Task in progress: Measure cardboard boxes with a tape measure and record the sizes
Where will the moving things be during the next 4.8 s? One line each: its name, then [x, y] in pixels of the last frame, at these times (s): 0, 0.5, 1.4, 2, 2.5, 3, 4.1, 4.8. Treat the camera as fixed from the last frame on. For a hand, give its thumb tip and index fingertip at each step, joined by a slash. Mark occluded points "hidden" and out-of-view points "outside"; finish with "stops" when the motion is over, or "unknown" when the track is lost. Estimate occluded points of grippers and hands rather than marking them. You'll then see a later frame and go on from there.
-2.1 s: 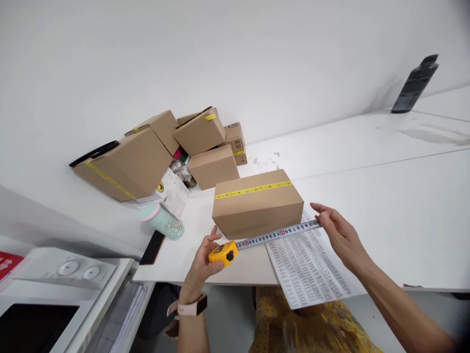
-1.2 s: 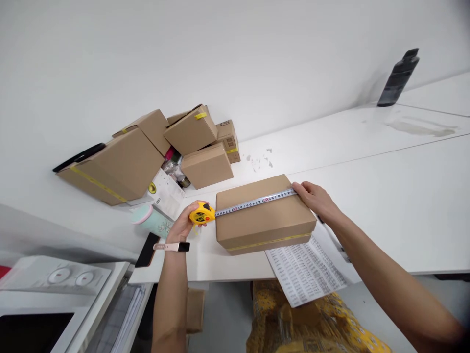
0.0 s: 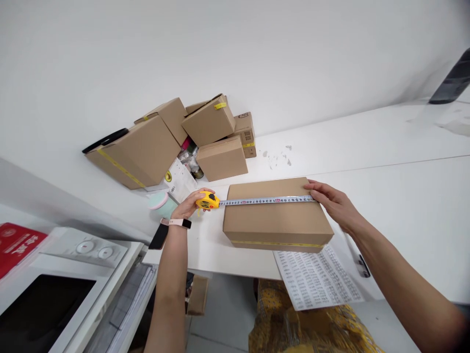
cardboard box with yellow tape stripe: [276, 215] [276, 215] [276, 215] [276, 215] [276, 215] [276, 215] [274, 192] [274, 192]
yellow tape measure: [208, 201] [210, 201] [288, 248] [289, 267] [283, 266] [238, 272] [278, 240] [286, 228]
left hand: [206, 196]/[214, 194] [210, 197]/[218, 195] [283, 239]/[293, 235] [285, 261]/[292, 251] [280, 257]/[285, 247] [247, 276]/[232, 244] [278, 229]/[284, 227] [294, 215]/[295, 219]
right hand: [310, 190]/[304, 187] [310, 191]/[310, 192] [265, 173]/[272, 175] [265, 180]/[274, 182] [267, 180]/[278, 181] [329, 159]/[322, 167] [301, 171]/[303, 163] [268, 161]/[271, 168]

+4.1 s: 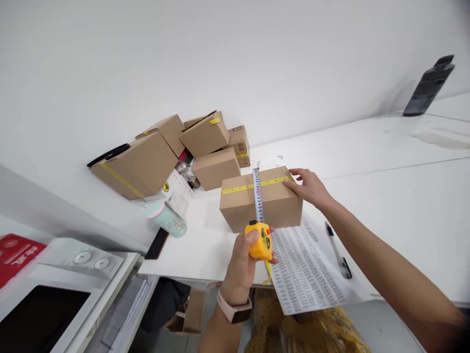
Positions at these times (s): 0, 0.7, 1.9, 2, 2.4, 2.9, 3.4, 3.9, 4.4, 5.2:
yellow tape measure: [259, 241] [271, 232] [276, 233] [275, 233] [288, 262] [273, 254] [261, 249] stops
black and clear pen: [338, 250] [338, 250] [338, 250] [338, 250] [338, 250] [337, 248] [394, 238] [360, 239] [352, 234] [349, 239]
left hand: [259, 231]/[267, 230] [273, 219]/[277, 223] [277, 218]/[282, 222] [276, 219]/[281, 222] [306, 294]/[273, 228] [274, 264]/[279, 240] [297, 268]/[295, 247] [352, 297]/[325, 254] [347, 287]/[324, 254] [336, 278]/[325, 255]
right hand: [285, 180]/[289, 172] [257, 171]/[260, 177] [258, 172]/[263, 175] [257, 172]/[263, 174] [296, 176]/[301, 180] [324, 235]/[336, 238] [359, 230]/[356, 224] [322, 234]/[324, 241] [317, 235]/[323, 239] [318, 238]/[328, 246]

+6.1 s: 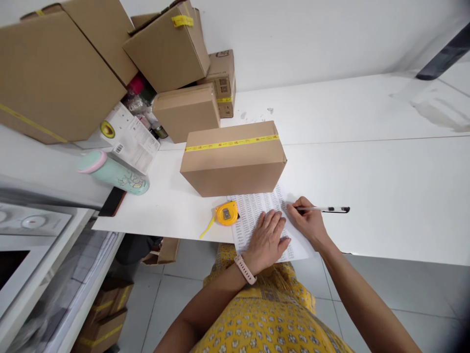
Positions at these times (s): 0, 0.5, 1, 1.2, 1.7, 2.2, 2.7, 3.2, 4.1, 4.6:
black and clear pen: [316, 209] [317, 208] [319, 208] [317, 209] [318, 208] [318, 207] [319, 208] [318, 207] [302, 218] [277, 214]
right hand: [286, 204]/[295, 212] [287, 204]/[295, 212] [289, 204]/[296, 211] [288, 204]/[295, 212] [287, 204]/[296, 211] [289, 204]/[296, 212] [289, 204]/[297, 212] [290, 204]/[297, 211] [295, 205]/[287, 199] [298, 206]/[291, 198]

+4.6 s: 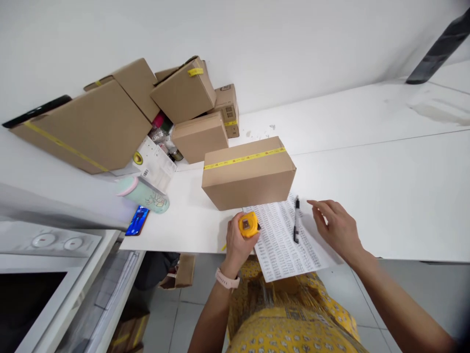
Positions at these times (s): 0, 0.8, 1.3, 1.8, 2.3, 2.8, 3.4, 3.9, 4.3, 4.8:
yellow tape measure: [248, 225] [236, 238] [211, 209] [199, 178] [196, 178] [194, 178] [196, 177] [260, 246] [280, 221] [288, 219]
left hand: [256, 234]/[243, 214] [240, 257]/[225, 207] [210, 212]/[214, 192] [198, 174]/[202, 168] [196, 173]/[200, 172] [194, 174]/[199, 173] [197, 173]/[202, 175] [272, 257]/[273, 227] [287, 207]/[284, 210] [298, 203]/[289, 207]
right hand: [315, 210]/[306, 204] [308, 214]/[299, 199] [289, 189]/[291, 170] [297, 140]/[295, 139] [287, 144]/[291, 146] [276, 148]/[280, 150] [277, 149]/[282, 154] [277, 120]/[276, 129] [243, 140]/[246, 145] [242, 144]/[247, 147]

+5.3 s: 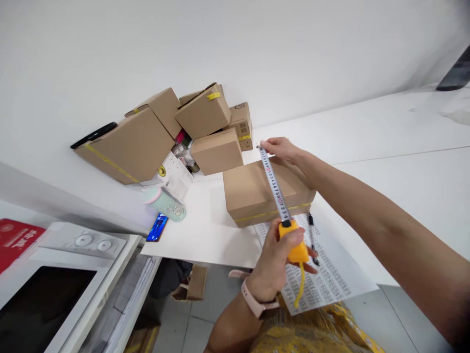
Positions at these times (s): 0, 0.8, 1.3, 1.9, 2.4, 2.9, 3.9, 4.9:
cardboard box with yellow tape stripe: [267, 191] [267, 182] [264, 171] stops
yellow tape measure: [293, 242] [217, 214] [270, 218] [269, 208] [272, 209] [272, 217] [248, 219] [243, 218]
black and clear pen: [313, 238] [313, 238] [313, 238] [313, 238] [313, 238] [313, 238] [330, 237] [351, 239]
printed paper sheet: [316, 261] [316, 261] [316, 261] [316, 261] [316, 261] [316, 261] [316, 261] [295, 241]
left hand: [304, 233]/[296, 229] [218, 208]/[216, 201] [277, 204]/[279, 209] [273, 190]/[280, 199] [274, 192]/[281, 200] [282, 205]/[280, 205] [253, 227]/[253, 210] [326, 308]/[316, 256]
right hand: [260, 144]/[263, 152] [298, 170]/[302, 162] [285, 149]/[283, 137] [267, 144]/[263, 142] [268, 144]/[263, 144] [272, 130]/[268, 129] [321, 226]/[313, 224] [313, 232]/[317, 232]

